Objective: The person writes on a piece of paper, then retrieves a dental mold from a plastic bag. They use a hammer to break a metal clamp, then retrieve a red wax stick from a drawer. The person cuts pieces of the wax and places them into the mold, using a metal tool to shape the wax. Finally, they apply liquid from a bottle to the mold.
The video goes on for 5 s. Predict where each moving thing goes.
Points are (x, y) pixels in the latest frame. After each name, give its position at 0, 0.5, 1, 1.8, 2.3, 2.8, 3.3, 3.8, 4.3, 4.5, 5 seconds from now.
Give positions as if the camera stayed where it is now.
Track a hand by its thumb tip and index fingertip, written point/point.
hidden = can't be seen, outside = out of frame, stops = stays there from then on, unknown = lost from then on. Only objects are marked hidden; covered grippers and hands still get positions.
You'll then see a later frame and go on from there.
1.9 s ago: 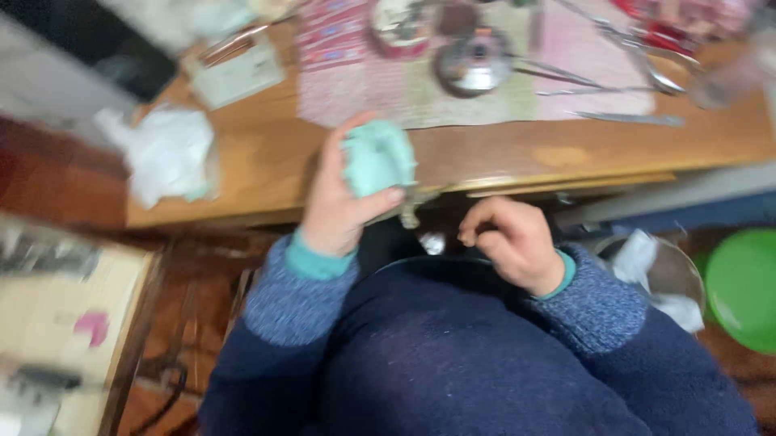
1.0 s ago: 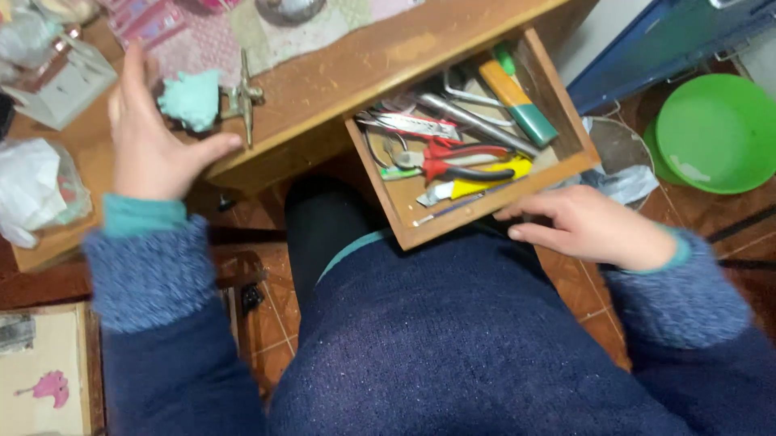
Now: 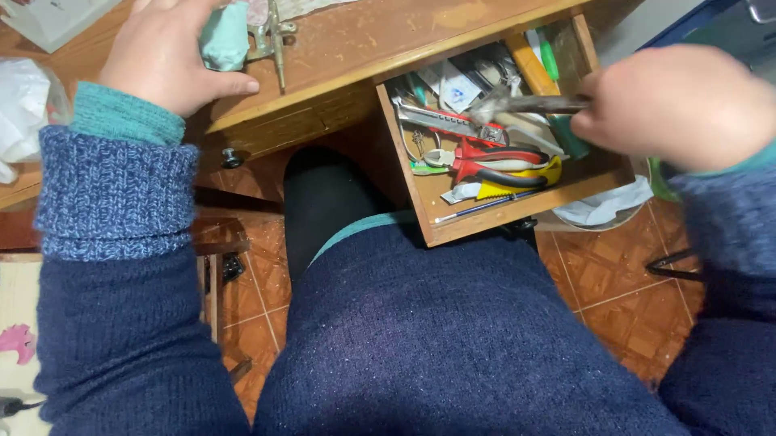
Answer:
green upper dental cast: (224, 36) (226, 44) (195, 135) (711, 190) (757, 212) (755, 217) (755, 224) (683, 123) (407, 11) (438, 9) outside
brass articulator half with loop and crossbar: (274, 36) (271, 46) (228, 116) (739, 206) outside (775, 230) (766, 246) (747, 251) (696, 244) (698, 243) (757, 224)
wooden tool drawer: (497, 133) (501, 140) (470, 95) stops
metal hammer: (533, 105) (578, 222) (494, 172) outside outside outside outside outside outside outside outside
left hand: (253, 84)/outside (246, 91)/(222, 2) (254, 180)/(222, 107) (681, 208)/(751, 167) (715, 210)/outside (730, 211)/outside (735, 223)/outside (702, 184)/(766, 96) (456, 62)/outside (509, 68)/outside (770, 251)/outside
right hand: (578, 118)/(600, 109) (596, 253)/(608, 243) (525, 180)/(534, 165) outside/(761, 296) outside outside outside outside (730, 249)/(740, 260) (730, 249)/(746, 258) (740, 249)/(751, 260)

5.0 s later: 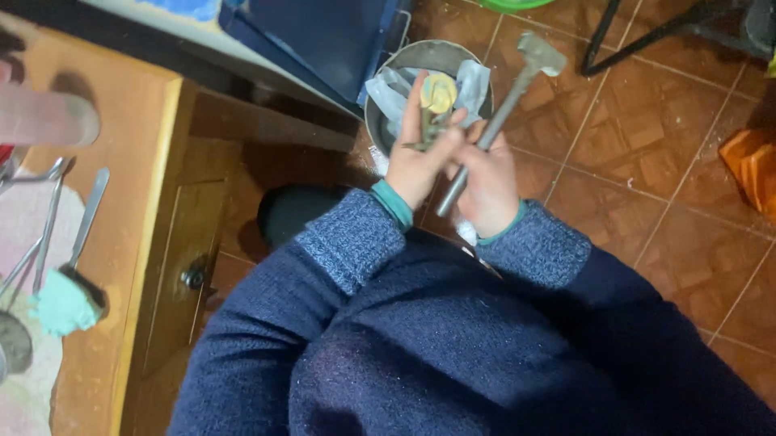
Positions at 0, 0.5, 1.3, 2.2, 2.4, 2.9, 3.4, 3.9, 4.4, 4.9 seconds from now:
brass articulator half with loop and crossbar: (436, 119) (438, 104) (441, 120) (317, 218) (168, 367) outside outside outside (120, 402) outside
metal hammer: (500, 115) (502, 89) (533, 94) (468, 116) (399, 117) (201, 229) outside outside stops
left hand: (457, 138)/(431, 79) (435, 95)/(440, 68) (442, 114)/(441, 88) (334, 232)/(327, 219) (203, 379)/(177, 358) outside outside outside (135, 400)/(123, 380) (147, 200)/(93, 158)
right hand: (461, 135)/(475, 134) (510, 126)/(510, 119) (531, 127)/(526, 138) (476, 133)/(489, 131) (426, 133)/(434, 131) (237, 227)/(249, 217) (30, 249)/outside (61, 229)/outside (144, 395)/(107, 367) outside

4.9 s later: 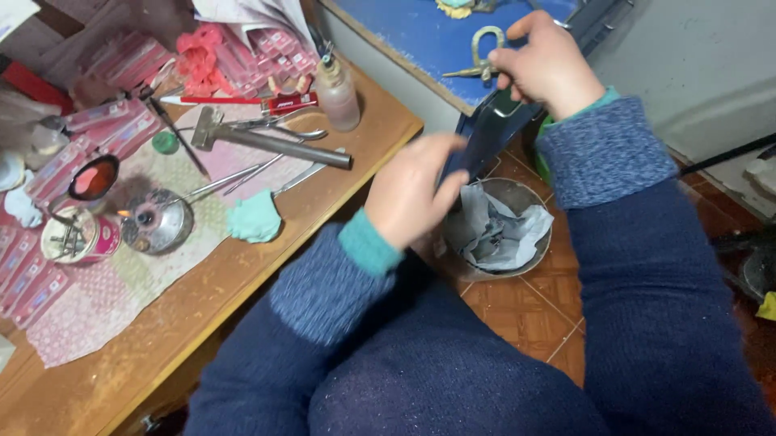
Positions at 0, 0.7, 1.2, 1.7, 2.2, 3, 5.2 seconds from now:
metal hammer: (267, 142) (267, 142) (267, 142) (267, 142) (272, 155) outside (307, 127)
brass articulator base frame: hidden hidden (561, 169) (443, 258) (280, 294) (561, 217) hidden
green horseshoe-shaped lower dental cast: (455, 7) (492, 113) (521, 198) (402, 275) (246, 321) (518, 227) (102, 318)
left hand: (463, 179)/(461, 142) (481, 20)/outside (529, 221)/(511, 147) (425, 299)/(400, 242) (284, 325)/(225, 293) (503, 228)/(521, 187) (128, 315)/(71, 327)
right hand: (494, 54)/(509, 37) outside (573, 168)/(567, 179) (457, 194)/(456, 192) (314, 152)/(298, 146) (718, 286)/(701, 295) (354, 148)/(344, 122)

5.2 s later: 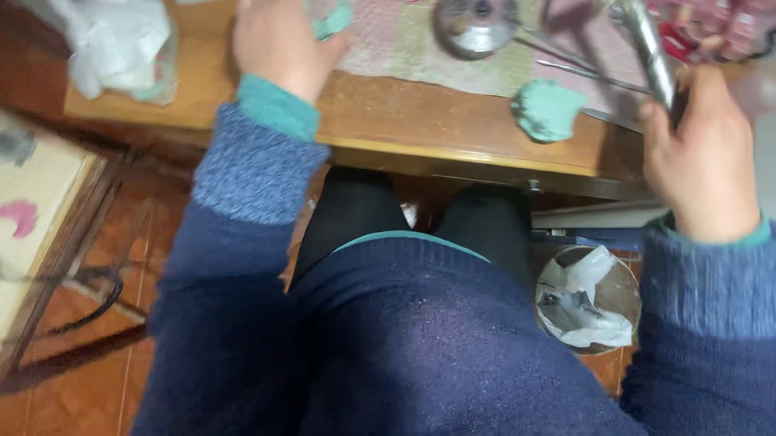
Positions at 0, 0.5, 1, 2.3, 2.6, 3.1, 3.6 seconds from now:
green upper dental cast: (548, 110) (517, 111) (489, 112) (457, 80) (457, 84) (450, 89) (440, 84)
metal hammer: (645, 51) hidden hidden (661, 43) (661, 43) (641, 2) hidden
pink denture baseplate: (17, 218) (17, 218) (44, 231) (453, 52) (462, 62) (449, 75) (443, 74)
left hand: (347, 39)/outside (203, 178)/(195, 178) (59, 231)/(54, 223) (457, 65)/(448, 47) (464, 65)/(454, 51) (445, 82)/(445, 52) (525, 225)/(542, 196)

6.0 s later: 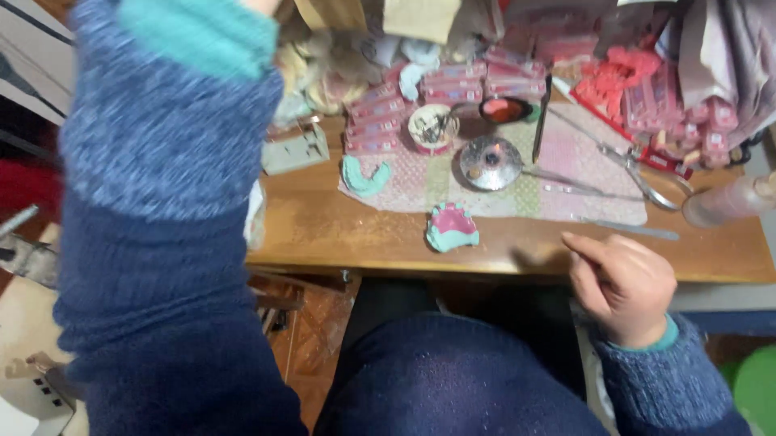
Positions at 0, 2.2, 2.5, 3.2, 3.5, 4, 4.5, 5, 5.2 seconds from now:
green upper dental cast: (452, 228) (452, 228) (452, 228) (456, 250) (453, 252) (454, 251) (450, 251) (435, 231) (425, 223)
pink denture baseplate: (453, 220) (453, 220) (453, 220) (449, 243) (445, 247) (447, 247) (447, 246) (429, 226) (423, 218)
red wax stick: hidden (521, 185) (522, 174) (540, 197) (492, 232) (483, 232) (460, 228) (491, 239) (500, 249)
right hand: (574, 249)/(567, 235) (540, 214)/(539, 207) (550, 205)/(547, 197) (546, 212)/(549, 199) (507, 241)/(510, 236) (501, 243)/(502, 235) (472, 239)/(467, 227) (500, 248)/(496, 239) (510, 255)/(507, 251)

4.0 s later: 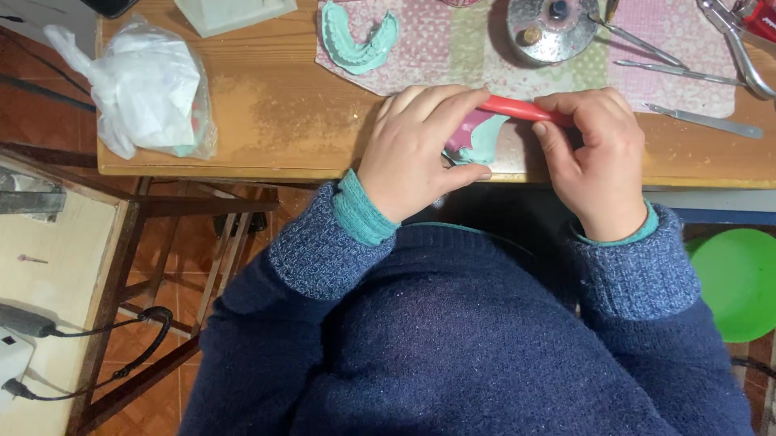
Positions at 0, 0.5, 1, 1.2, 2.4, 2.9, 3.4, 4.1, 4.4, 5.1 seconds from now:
green upper dental cast: (478, 136) (472, 136) (461, 106) (452, 94) (433, 90) stops
pink denture baseplate: (467, 130) (467, 128) (452, 98) (449, 85) (427, 82) stops
red wax stick: (524, 110) (494, 102) (537, 120) (546, 135) (590, 98) (592, 96) (592, 98) (626, 84) stops
small red wax piece: hidden hidden hidden hidden hidden hidden hidden (551, 148) (551, 156) (558, 164)
flat metal scalpel: (708, 121) (708, 121) (708, 121) (708, 121) (575, 136) (565, 128) (562, 127) (654, 103) stops
left hand: (485, 172)/(481, 94) (484, 173)/(486, 93) (472, 144)/(474, 50) (469, 133)/(486, 26) (557, 127)/(537, 122) (556, 125)/(538, 120) (557, 130)/(540, 122) (561, 151)/(563, 139) (560, 164)/(571, 144) (571, 163)/(591, 147)
right hand: (542, 126)/(548, 115) (509, 119)/(506, 101) (548, 133)/(547, 120) (557, 143)/(555, 137) (589, 157)/(596, 142) (592, 161)/(583, 125) (591, 159)/(580, 135) (573, 145)/(561, 146) (559, 152)/(542, 159) (557, 159)/(537, 164)

